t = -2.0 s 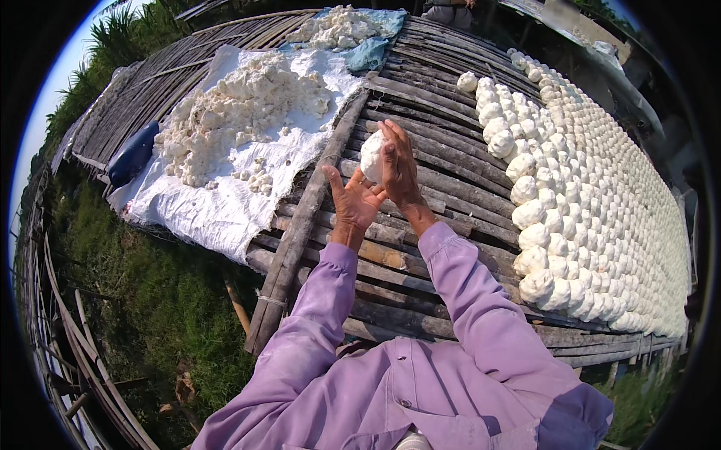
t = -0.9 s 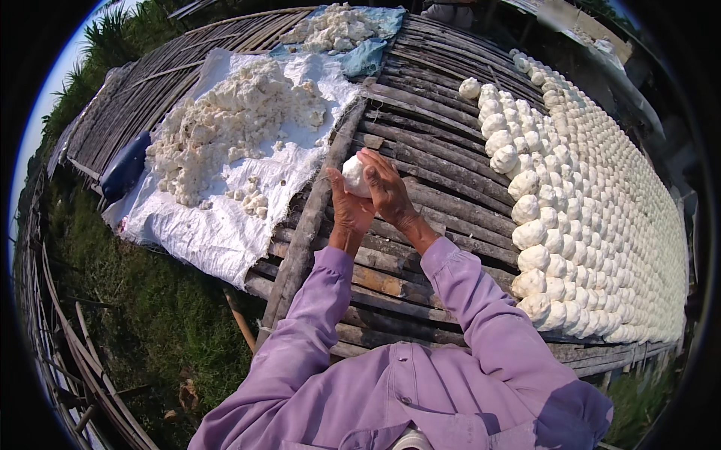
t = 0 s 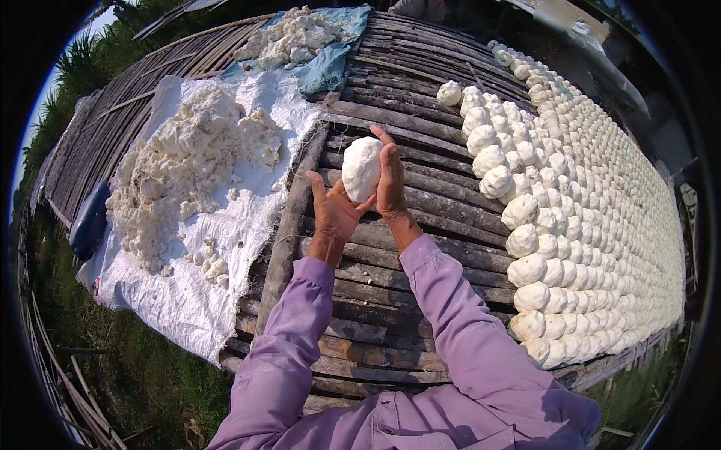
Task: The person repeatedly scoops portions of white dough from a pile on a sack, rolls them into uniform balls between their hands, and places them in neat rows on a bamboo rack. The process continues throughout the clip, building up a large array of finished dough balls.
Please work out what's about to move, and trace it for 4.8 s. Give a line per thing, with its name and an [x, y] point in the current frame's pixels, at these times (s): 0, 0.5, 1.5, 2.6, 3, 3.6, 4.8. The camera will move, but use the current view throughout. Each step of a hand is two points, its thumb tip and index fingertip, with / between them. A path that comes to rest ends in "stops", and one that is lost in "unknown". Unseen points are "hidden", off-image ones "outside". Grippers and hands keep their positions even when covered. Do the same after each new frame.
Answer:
white dough ball: [362, 169] [415, 105] [424, 91] stops
white dough ball: hidden hidden hidden hidden hidden [250, 176] [193, 253]
left hand: [303, 169]/[355, 161] [336, 215]/[323, 183] [330, 227]/[319, 196] [309, 315]/[289, 276] [307, 321]/[290, 280] [306, 318]/[287, 277] [162, 253]/[188, 229]
right hand: [380, 147]/[362, 135] [422, 89]/[425, 87] [403, 73]/[407, 64] [248, 119]/[266, 106] [255, 153]/[274, 140] [243, 190]/[248, 167] [167, 236]/[172, 225]

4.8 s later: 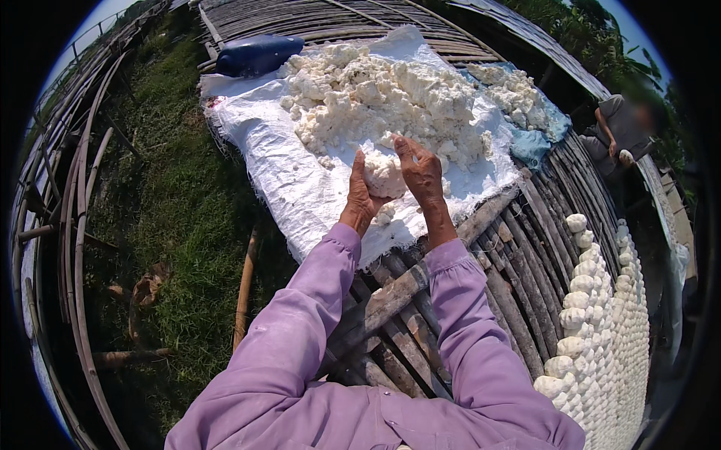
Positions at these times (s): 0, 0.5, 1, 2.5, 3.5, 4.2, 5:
white dough ball: [384, 177] [391, 201] [434, 248] [509, 275] [538, 232] [587, 244] [581, 245]
left hand: [358, 149]/[384, 154] [364, 169]/[397, 174] [401, 204]/[433, 211] [481, 236]/[503, 245] [526, 202]/[530, 217] [462, 278]/[469, 249] [469, 275]/[474, 248]
right hand: [394, 146]/[394, 142] [418, 171]/[414, 159] [460, 232]/[453, 220] [541, 265]/[524, 249] [529, 230]/[545, 216] [583, 235]/[596, 238] [485, 180]/[479, 179]

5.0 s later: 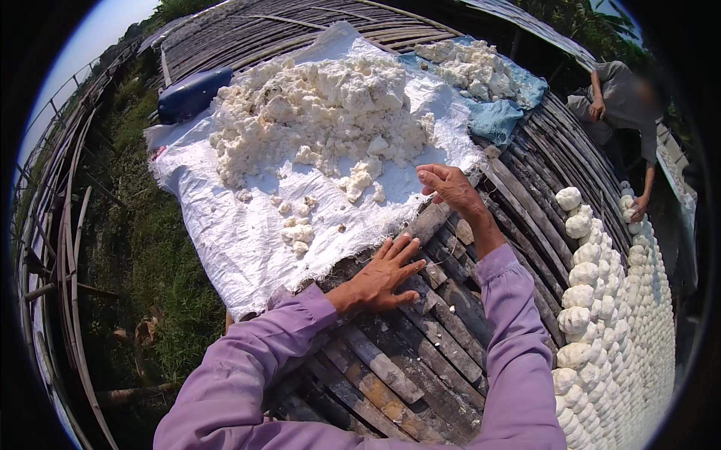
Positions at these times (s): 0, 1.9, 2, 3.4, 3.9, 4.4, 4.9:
white dough ball: hidden [352, 171] [352, 170] [272, 206] [238, 208] [280, 274] [404, 353]
left hand: [417, 296]/[424, 261] [304, 292]/[314, 272] [305, 292]/[313, 271] [253, 186]/[286, 184] [218, 198]/[284, 186] [251, 223]/[330, 214] [342, 259]/[422, 261]
right hand: [422, 174]/[421, 173] [331, 181]/[338, 170] [332, 182]/[339, 170] [279, 148]/[287, 166] [275, 165]/[278, 159] [340, 209]/[333, 196] [434, 270]/[420, 246]

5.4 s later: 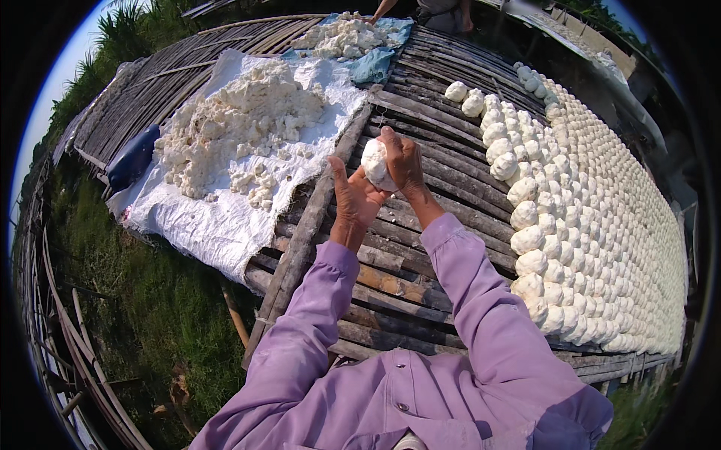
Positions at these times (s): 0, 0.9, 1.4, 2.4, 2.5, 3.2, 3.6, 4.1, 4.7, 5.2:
white dough ball: [379, 163] [378, 152] [400, 115] [439, 87] stops
white dough ball: hidden hidden hidden hidden hidden hidden hidden hidden [267, 148] [284, 150]
left hand: [330, 158]/[376, 152] [346, 135]/[377, 138] [372, 106]/[389, 112] [357, 176]/[354, 154] [352, 181]/[354, 154] [331, 197]/[324, 175] [293, 231]/[285, 208] [281, 219]/[278, 210] stops
right hand: [386, 131]/[374, 146] [378, 125]/[381, 124] [399, 110]/[401, 101] [437, 82]/[443, 72] [438, 70]/[443, 60] [307, 147]/[311, 149] [259, 124]/[269, 111] [252, 145]/[263, 136] [250, 144]/[256, 143] [272, 153]/[276, 136]

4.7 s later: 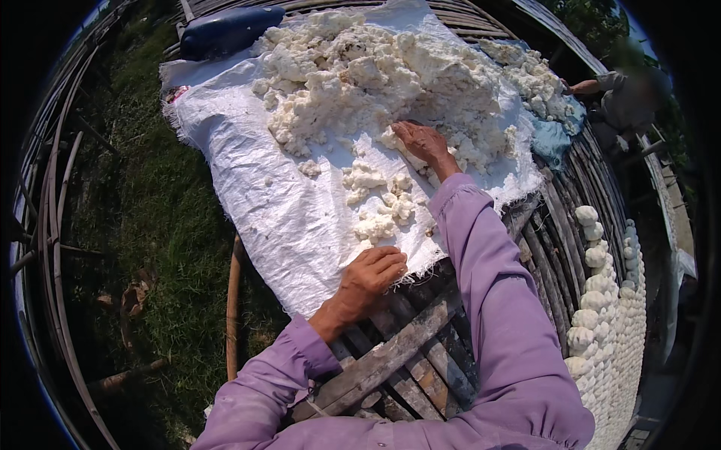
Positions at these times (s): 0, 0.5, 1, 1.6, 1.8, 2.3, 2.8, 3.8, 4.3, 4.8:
white dough ball: [412, 146] [436, 173] [468, 175] [400, 155] [383, 161] [377, 183] [529, 290] [554, 396] [546, 368] [562, 336]
left hand: [394, 277]/[402, 266] [395, 277]/[403, 266] [385, 280]/[403, 264] [372, 133]/[399, 136] [351, 129]/[383, 132] [353, 141]/[397, 146] [523, 257]/[549, 268] [574, 369]/[571, 360] [562, 356]/[563, 346] [564, 314]/[567, 307]
right hand: [397, 127]/[400, 127] [422, 166]/[435, 145] [469, 159]/[465, 157] [447, 132]/[430, 126] [386, 132]/[386, 127] [381, 177]/[396, 155] [546, 282]/[545, 273] [588, 405]/[583, 395] [576, 363]/[572, 349] [610, 344]/[603, 316]

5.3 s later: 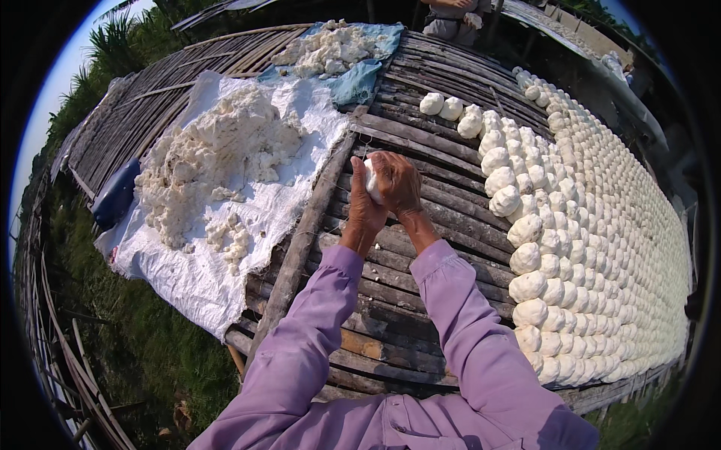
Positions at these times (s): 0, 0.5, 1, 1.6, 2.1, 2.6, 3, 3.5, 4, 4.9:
white dough ball: [374, 179] [379, 151] [421, 131] [453, 120] stops
white dough ball: hidden hidden hidden hidden hidden hidden hidden [223, 182] [236, 190] [212, 227]
left hand: [343, 163]/[380, 158] [351, 137]/[385, 139] [385, 118]/[401, 126] [320, 252]/[314, 217] [329, 243]/[322, 211] [276, 297]/[257, 270] [265, 312]/[251, 289] [263, 314]/[252, 292] [262, 312]/[252, 291] [182, 234]/[206, 216]
right hand: [374, 155]/[376, 156] [387, 128]/[385, 131] [424, 117]/[426, 112] [443, 113]/[455, 101] [337, 160]/[337, 160] [220, 197]/[235, 183] [197, 190]/[208, 167] [213, 194]/[223, 181] [217, 193]/[228, 170] [185, 205]/[191, 200]

